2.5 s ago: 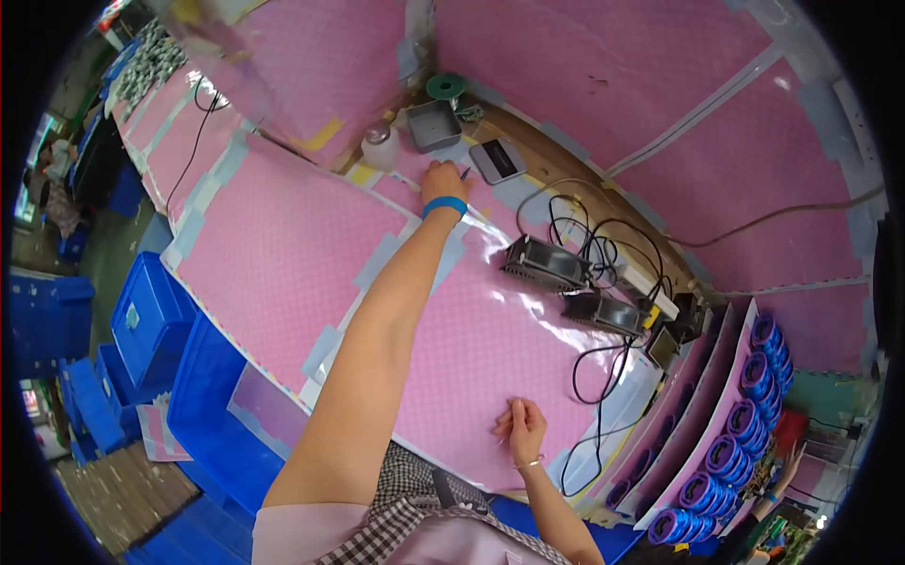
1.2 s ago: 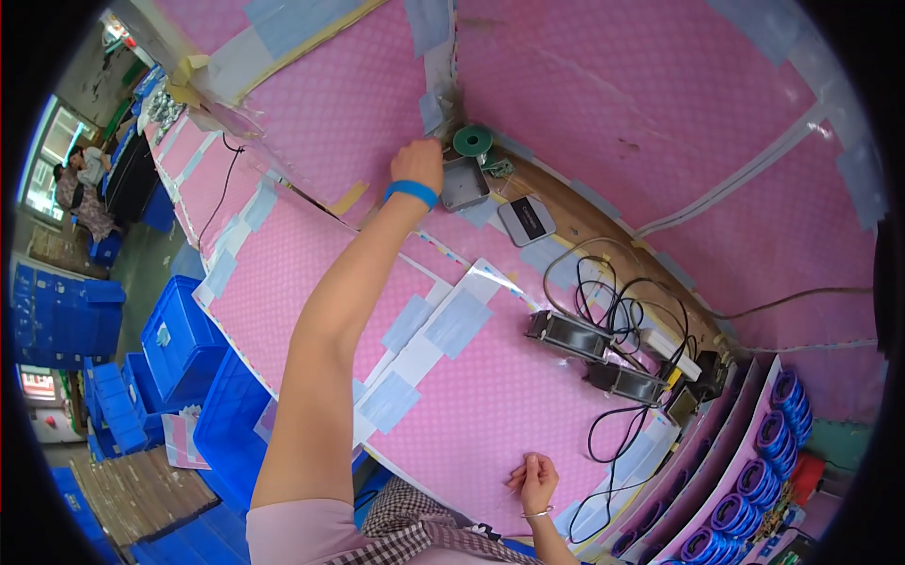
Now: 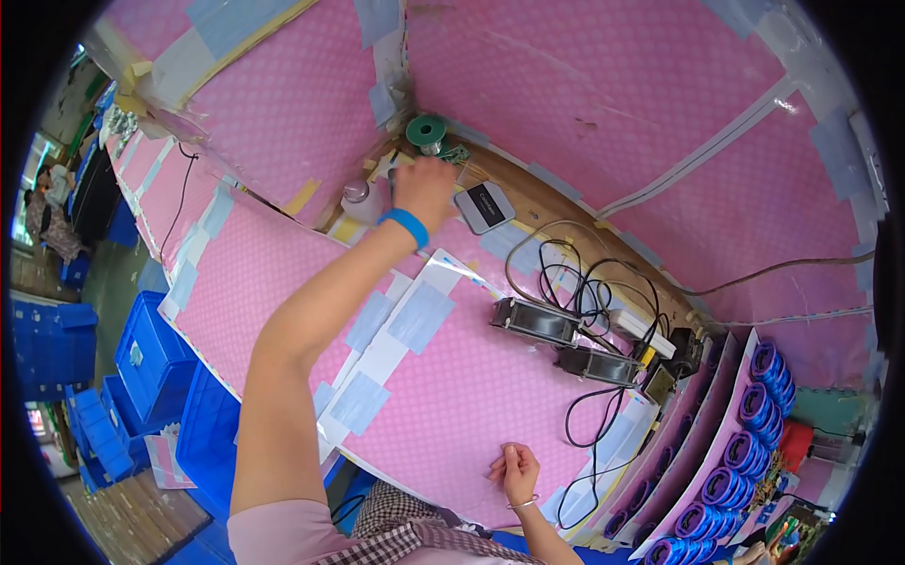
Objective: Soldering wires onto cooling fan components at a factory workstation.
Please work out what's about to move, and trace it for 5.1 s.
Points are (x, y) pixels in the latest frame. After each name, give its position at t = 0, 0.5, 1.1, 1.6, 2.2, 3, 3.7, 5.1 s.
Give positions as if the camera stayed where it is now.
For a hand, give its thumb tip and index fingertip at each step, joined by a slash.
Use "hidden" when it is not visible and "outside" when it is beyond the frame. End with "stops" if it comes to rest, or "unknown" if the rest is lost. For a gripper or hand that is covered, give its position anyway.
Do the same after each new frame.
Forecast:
gray metal tin base: (394, 178) (394, 178) (394, 178) (433, 202) (403, 172) (391, 179) stops
tin lid with black label: (484, 206) (475, 204) (418, 187) (421, 184) (387, 159) (388, 167) stops
left hand: (448, 217)/(446, 166) (461, 234)/(468, 175) (403, 215)/(420, 163) (411, 212)/(427, 161) (389, 177)/(385, 143) (402, 279)/(409, 255) (425, 225)/(424, 204) outside/(396, 552)

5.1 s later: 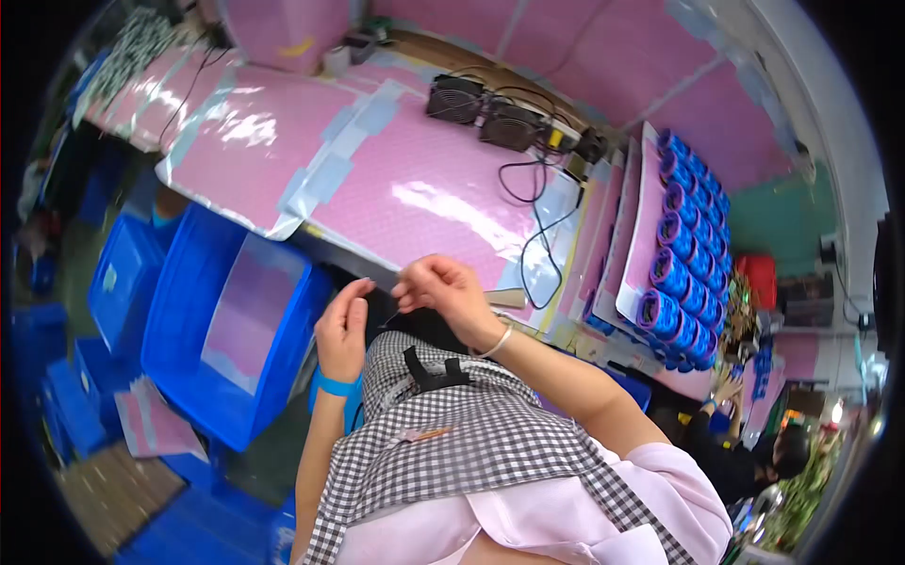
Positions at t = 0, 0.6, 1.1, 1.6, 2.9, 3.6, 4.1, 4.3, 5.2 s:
soldering iron: hidden (585, 178) (592, 181) (532, 182) (458, 177) stops
thin piece of solder wire: (386, 294) (386, 210) (387, 166) hidden hidden hidden hidden hidden hidden
left hand: (357, 301)/(363, 287) (367, 223)/(371, 239) (387, 175)/(393, 184) (520, 219)/(519, 216) (453, 206)/(444, 207) stops
right hand: (418, 266)/(406, 274) (564, 187)/(562, 189) (590, 203)/(587, 198) (504, 210)/(525, 200) (588, 178)/(591, 181) (591, 174)/(593, 172) (590, 181)/(594, 179) (593, 181)/(596, 179) (589, 196)/(596, 185)

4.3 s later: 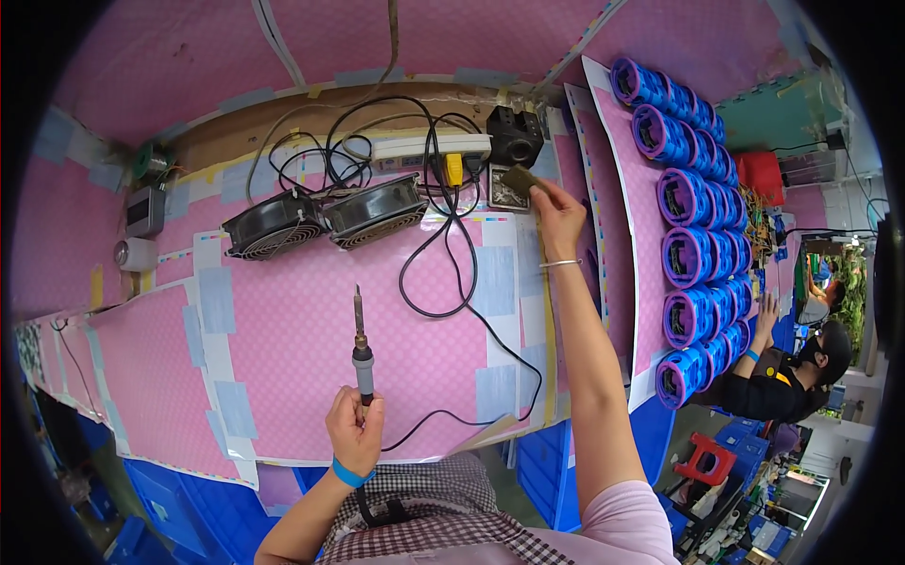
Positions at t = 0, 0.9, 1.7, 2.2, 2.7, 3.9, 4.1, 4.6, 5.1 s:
soldering iron: (363, 367) (363, 365) (365, 365) (363, 364) (364, 365) (373, 368) (361, 369) (388, 359) (385, 356)
square brown cleaning sponge: (522, 181) (514, 192) (524, 169) (520, 174) (514, 187) (515, 189) (498, 179) (512, 180) (509, 182)
left hand: (377, 400)/(371, 407) (377, 397)/(371, 404) (376, 398)/(373, 402) (376, 397)/(372, 403) (376, 397)/(372, 403) (383, 402)/(379, 405) (378, 399)/(373, 404) (405, 385)/(396, 380) (406, 383)/(397, 379)
right hand: (537, 186)/(540, 178) (541, 213)/(543, 192) (528, 180)/(534, 175) (538, 178)/(543, 174) (526, 179)/(529, 178) (525, 192)/(517, 181) (508, 186)/(505, 177) (523, 178)/(519, 168) (518, 174)/(518, 171)

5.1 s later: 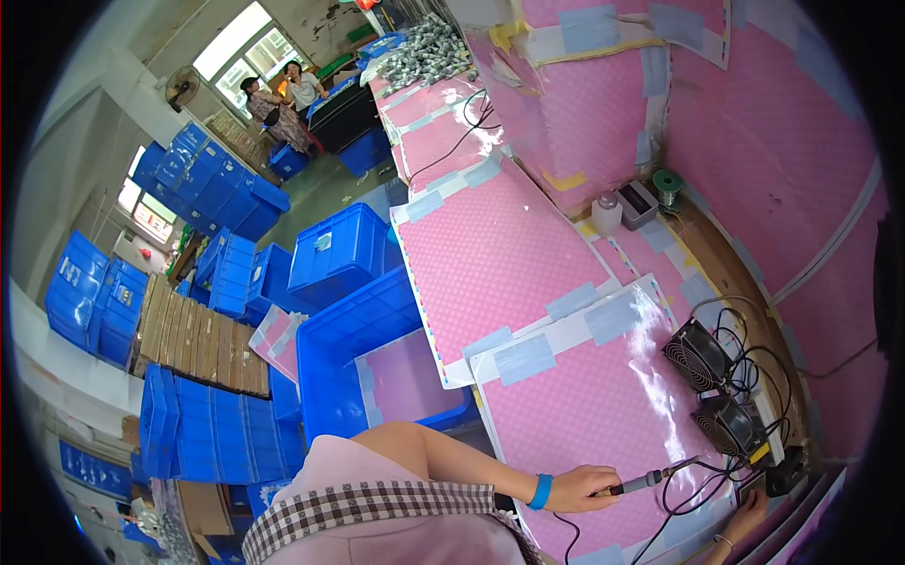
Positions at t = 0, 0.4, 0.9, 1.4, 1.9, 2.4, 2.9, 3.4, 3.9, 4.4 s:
soldering iron: (642, 482) (626, 475) (611, 463) (612, 462) (610, 458) (610, 463) (608, 458) (610, 460) (613, 462) hidden
left hand: (614, 501)/(611, 492) (600, 493)/(599, 485) (589, 481)/(582, 480) (591, 479)/(581, 477) (590, 476)/(584, 475) (592, 481)/(582, 478) (588, 477)/(580, 475) (590, 479)/(584, 477) (592, 482)/(587, 477) unknown

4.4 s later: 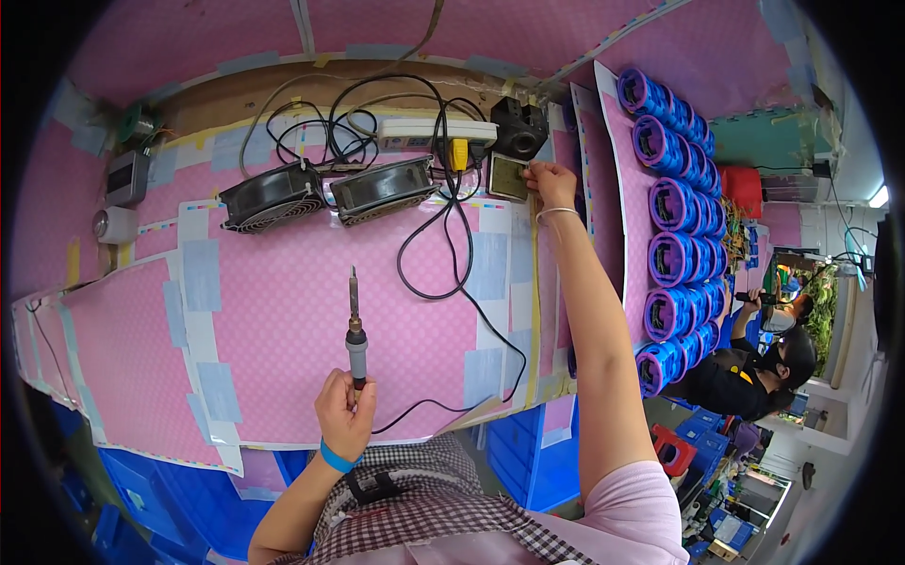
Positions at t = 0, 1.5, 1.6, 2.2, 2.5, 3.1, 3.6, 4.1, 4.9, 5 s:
soldering iron: hidden (359, 349) (359, 349) (361, 349) (357, 347) (325, 354) (316, 359) (318, 358) (437, 421) (433, 407)
thin piece of solder wire: hidden hidden hidden hidden (336, 367) hidden hidden hidden (427, 434) (435, 429)
right hand: (531, 160)/(528, 167) (528, 165)/(532, 166) (527, 165)/(532, 166) (526, 277)/(534, 259) (516, 423)/(518, 416) (521, 371)/(528, 356) (307, 185)/(282, 149) (369, 328)/(342, 273) (422, 426)/(433, 392) (422, 426)/(436, 396)

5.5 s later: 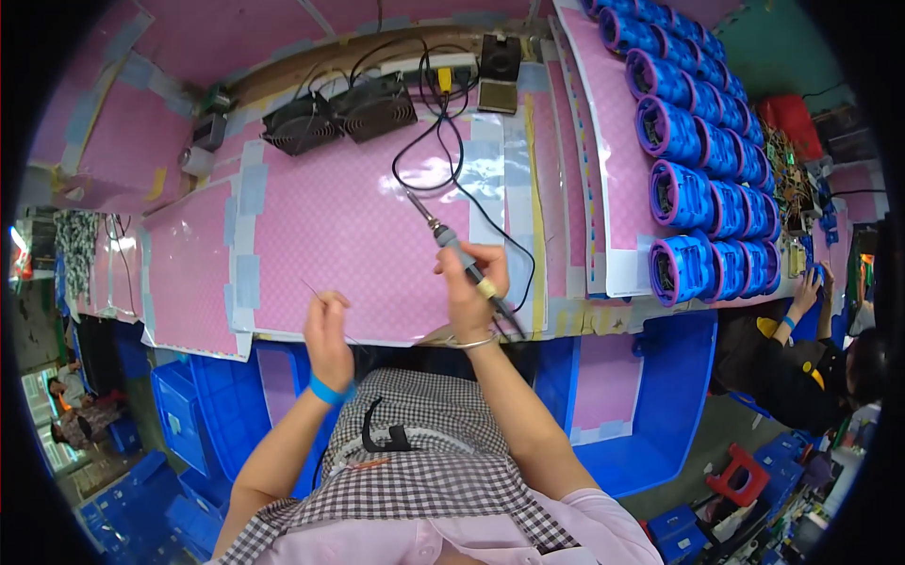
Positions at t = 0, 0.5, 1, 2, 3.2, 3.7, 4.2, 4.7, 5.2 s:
soldering iron: (452, 246) (430, 245) (458, 212) (432, 267) (374, 378) (432, 349) (424, 316) (387, 320) (670, 314)
thin piece of solder wire: (311, 288) (406, 291) (392, 284) (390, 313) (372, 377) (397, 377) hidden hidden hidden
left hand: (337, 299)/(346, 303) (407, 303)/(421, 309) (405, 391)/(405, 385) (479, 350)/(475, 343) (348, 344)/(343, 344) (326, 284)/(326, 288) (339, 328)/(331, 328) (343, 315)/(349, 315) (293, 264)/(299, 260)
right hand: (444, 253)/(460, 250) (412, 275)/(421, 250) (444, 230)/(465, 207) (429, 273)/(430, 277) (377, 375)/(382, 387) (425, 352)/(439, 357) (408, 321)/(416, 324) (374, 338)/(382, 328) (671, 289)/(690, 299)

